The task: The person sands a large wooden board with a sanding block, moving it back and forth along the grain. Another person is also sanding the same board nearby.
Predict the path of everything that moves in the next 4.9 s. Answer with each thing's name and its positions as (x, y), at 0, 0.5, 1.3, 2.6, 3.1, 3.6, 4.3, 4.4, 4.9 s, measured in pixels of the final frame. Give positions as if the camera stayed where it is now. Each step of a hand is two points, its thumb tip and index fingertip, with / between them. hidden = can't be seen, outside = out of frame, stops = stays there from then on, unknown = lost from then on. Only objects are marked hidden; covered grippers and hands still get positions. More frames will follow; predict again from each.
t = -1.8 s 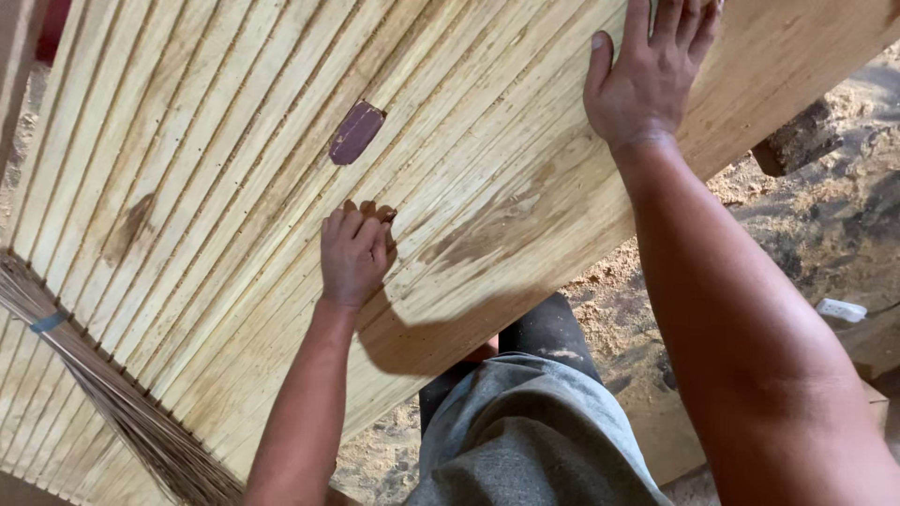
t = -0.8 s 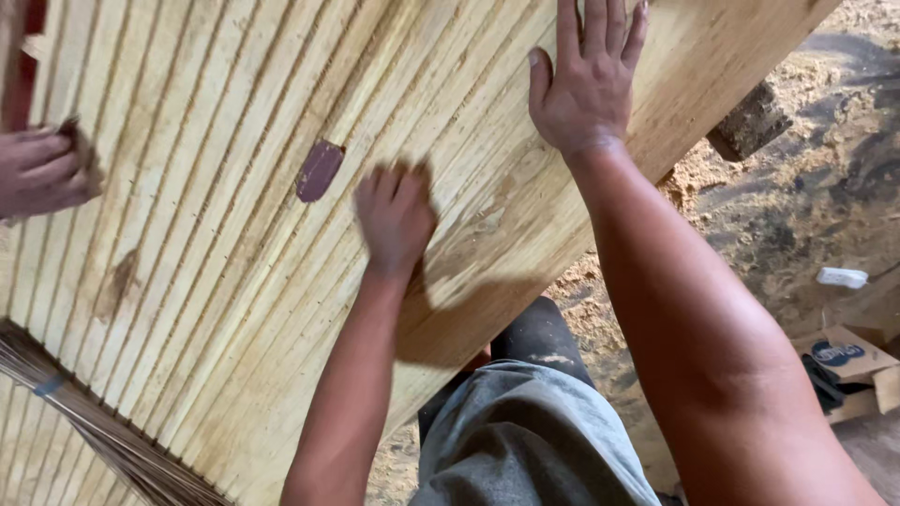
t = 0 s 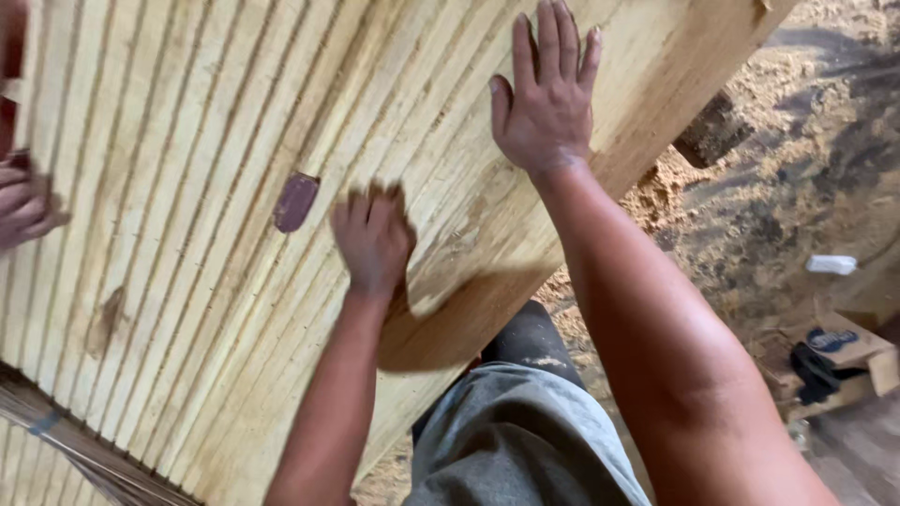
small brown sanding block: (380, 195) (391, 191) outside (413, 141) (399, 161) (412, 157) (420, 127) (427, 130) (392, 179)
left hand: (394, 197)/(396, 186) (401, 188)/(404, 175) outside (416, 165)/(419, 167) (406, 182)/(406, 188) (414, 172)/(416, 164) (438, 142)/(436, 124) (441, 141)/(435, 124) (403, 195)/(396, 186)
right hand: (497, 83)/(526, 24) (500, 76)/(530, 16) (523, 69)/(541, 16) (516, 77)/(541, 21) (512, 83)/(536, 28) (515, 85)/(539, 29) (520, 77)/(544, 18) stops

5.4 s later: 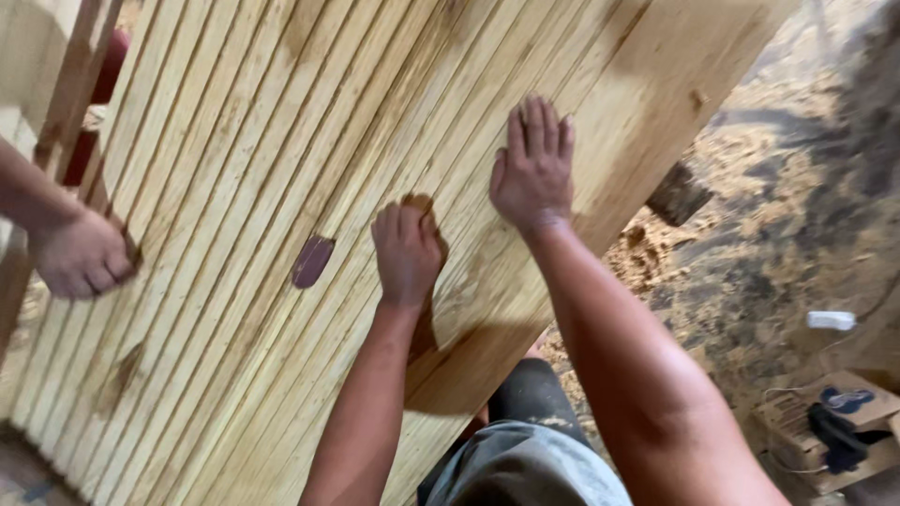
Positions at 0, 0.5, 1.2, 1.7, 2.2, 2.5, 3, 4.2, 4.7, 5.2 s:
small brown sanding block: (415, 207) (427, 198) (395, 252) (398, 246) (406, 250) (460, 148) (476, 111) (444, 191) (467, 144) (475, 140)
left hand: (426, 224)/(421, 219) (434, 212)/(433, 202) (405, 255)/(407, 258) (410, 251)/(413, 244) (413, 241)/(419, 236) (465, 155)/(470, 144) (487, 127)/(488, 114) (451, 196)/(447, 196) (482, 143)/(476, 147) (487, 145)/(482, 143)
right hand: (502, 155)/(517, 111) (502, 158)/(521, 112) (504, 158)/(521, 115) (504, 170)/(522, 129) (502, 159)/(520, 113) (501, 160)/(521, 115) (506, 152)/(523, 111) (609, 86)/(639, 38) (614, 78)/(650, 25) (613, 81)/(649, 27)

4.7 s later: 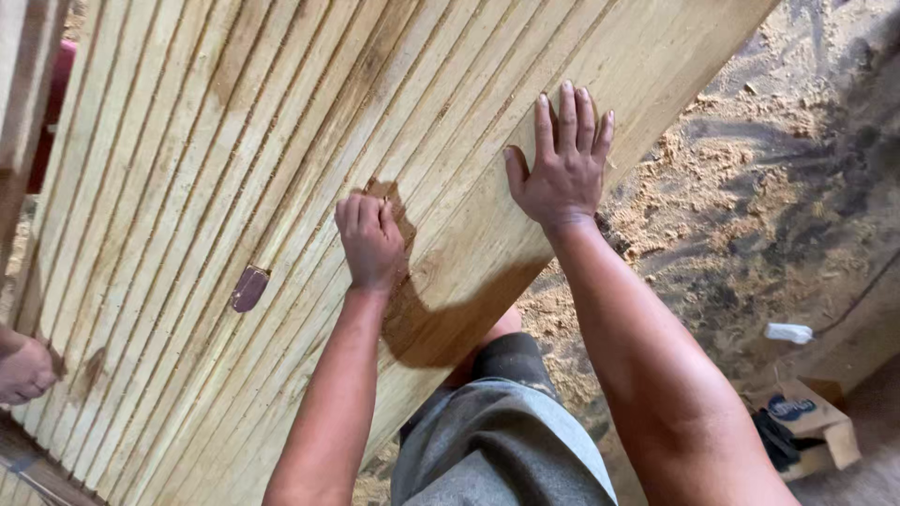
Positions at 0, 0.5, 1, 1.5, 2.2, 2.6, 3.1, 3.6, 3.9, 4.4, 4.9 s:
small brown sanding block: (374, 197) (383, 193) (393, 168) (392, 170) (394, 174) (435, 111) (460, 70) (485, 24) (496, 11) (468, 51) (368, 211)
left hand: (388, 197)/(383, 199) (392, 198)/(391, 193) (402, 180)/(403, 171) (399, 176)/(402, 160) (403, 173)/(405, 181) (443, 127)/(446, 118) (471, 84)/(474, 64) (499, 32)/(500, 30) (511, 18)/outside (477, 66)/(481, 66) (385, 224)/(384, 217)

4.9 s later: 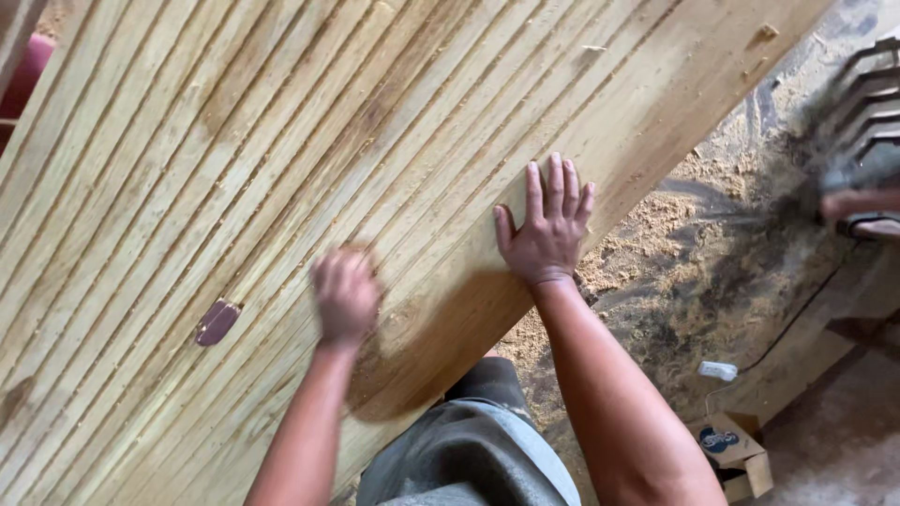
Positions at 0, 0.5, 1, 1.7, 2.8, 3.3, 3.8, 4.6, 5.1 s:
small brown sanding block: (354, 256) (379, 220) (429, 151) (438, 154) (516, 50) (424, 175) (477, 116) (529, 61) (527, 55)
left hand: (371, 270)/(370, 262) (389, 246)/(386, 233) (433, 165)/(440, 163) (439, 170)/(447, 162) (522, 71)/(520, 59) (432, 184)/(429, 190) (484, 118)/(484, 122) (532, 67)/(541, 62) (536, 56)/(535, 58)
right hand: (503, 204)/(537, 164) (495, 206)/(530, 165) (496, 209)/(531, 167) (498, 205)/(534, 163) (503, 207)/(539, 164) (576, 152)/(603, 122) (674, 29)/outside stops

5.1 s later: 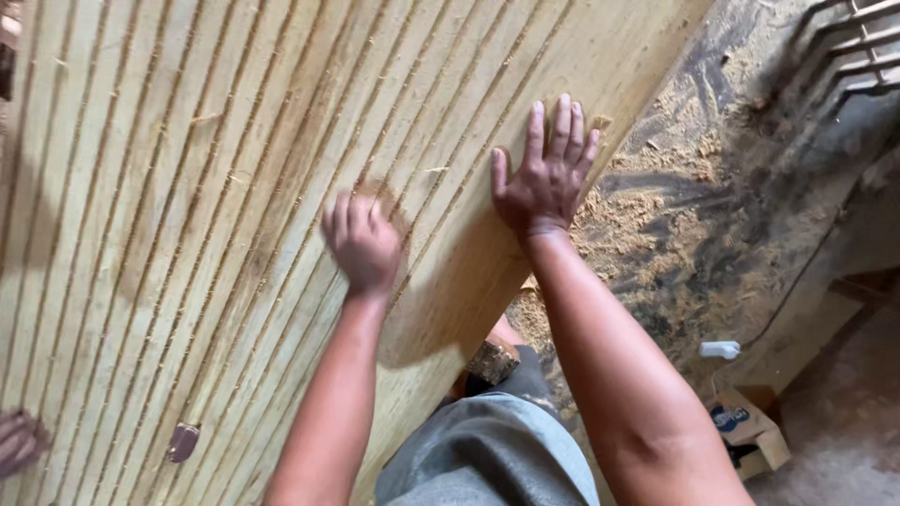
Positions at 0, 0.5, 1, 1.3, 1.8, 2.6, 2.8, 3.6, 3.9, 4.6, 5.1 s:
small brown sanding block: (368, 197) (385, 163) (393, 136) (384, 156) (355, 219) outside (415, 94) (388, 161) (450, 2) (402, 117) (296, 313)
left hand: (375, 198)/(379, 195) (391, 161)/(392, 162) (401, 150)/(405, 136) (415, 166)/(398, 164) (361, 221)/(360, 219) outside (429, 109)/(431, 102) (398, 161)/(395, 164) (454, 30)/(450, 32) (407, 135)/(407, 138) (316, 308)/(310, 315)

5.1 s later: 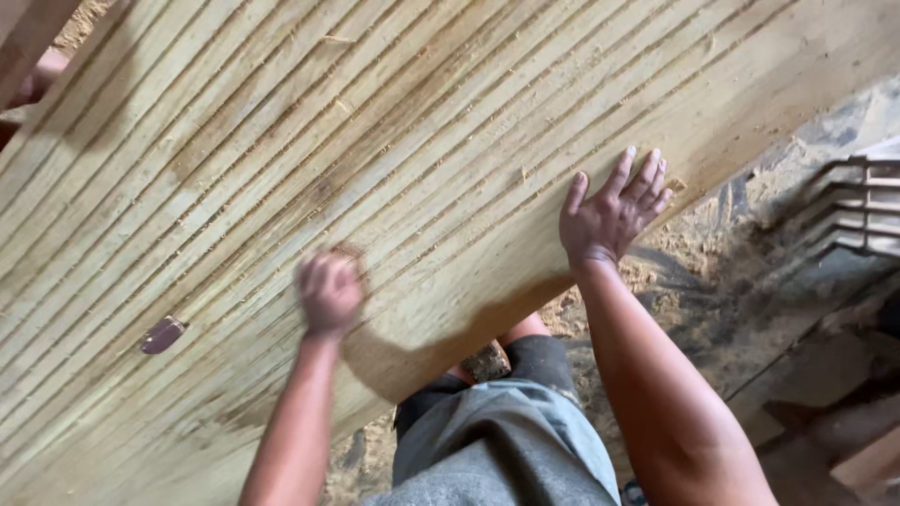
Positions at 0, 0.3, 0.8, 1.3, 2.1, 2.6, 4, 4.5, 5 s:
small brown sanding block: (342, 257) (434, 180) (500, 127) (372, 243) (479, 177) (501, 154) (565, 100) (616, 69) (542, 143)
left hand: (362, 259)/(354, 263) (436, 189)/(438, 191) (498, 137)/(504, 133) (384, 254)/(381, 256) (482, 199)/(485, 186) (500, 173)/(501, 171) (565, 122)/(569, 106) (620, 84)/(618, 70) (544, 142)/(544, 149)
right hand: (583, 178)/(636, 153) (579, 178)/(631, 153) (584, 179)/(635, 153) (582, 181)/(633, 156) (580, 179)/(635, 151) (582, 182)/(637, 156) (584, 179)/(635, 153) (589, 189)/(638, 162) (798, 20)/outside

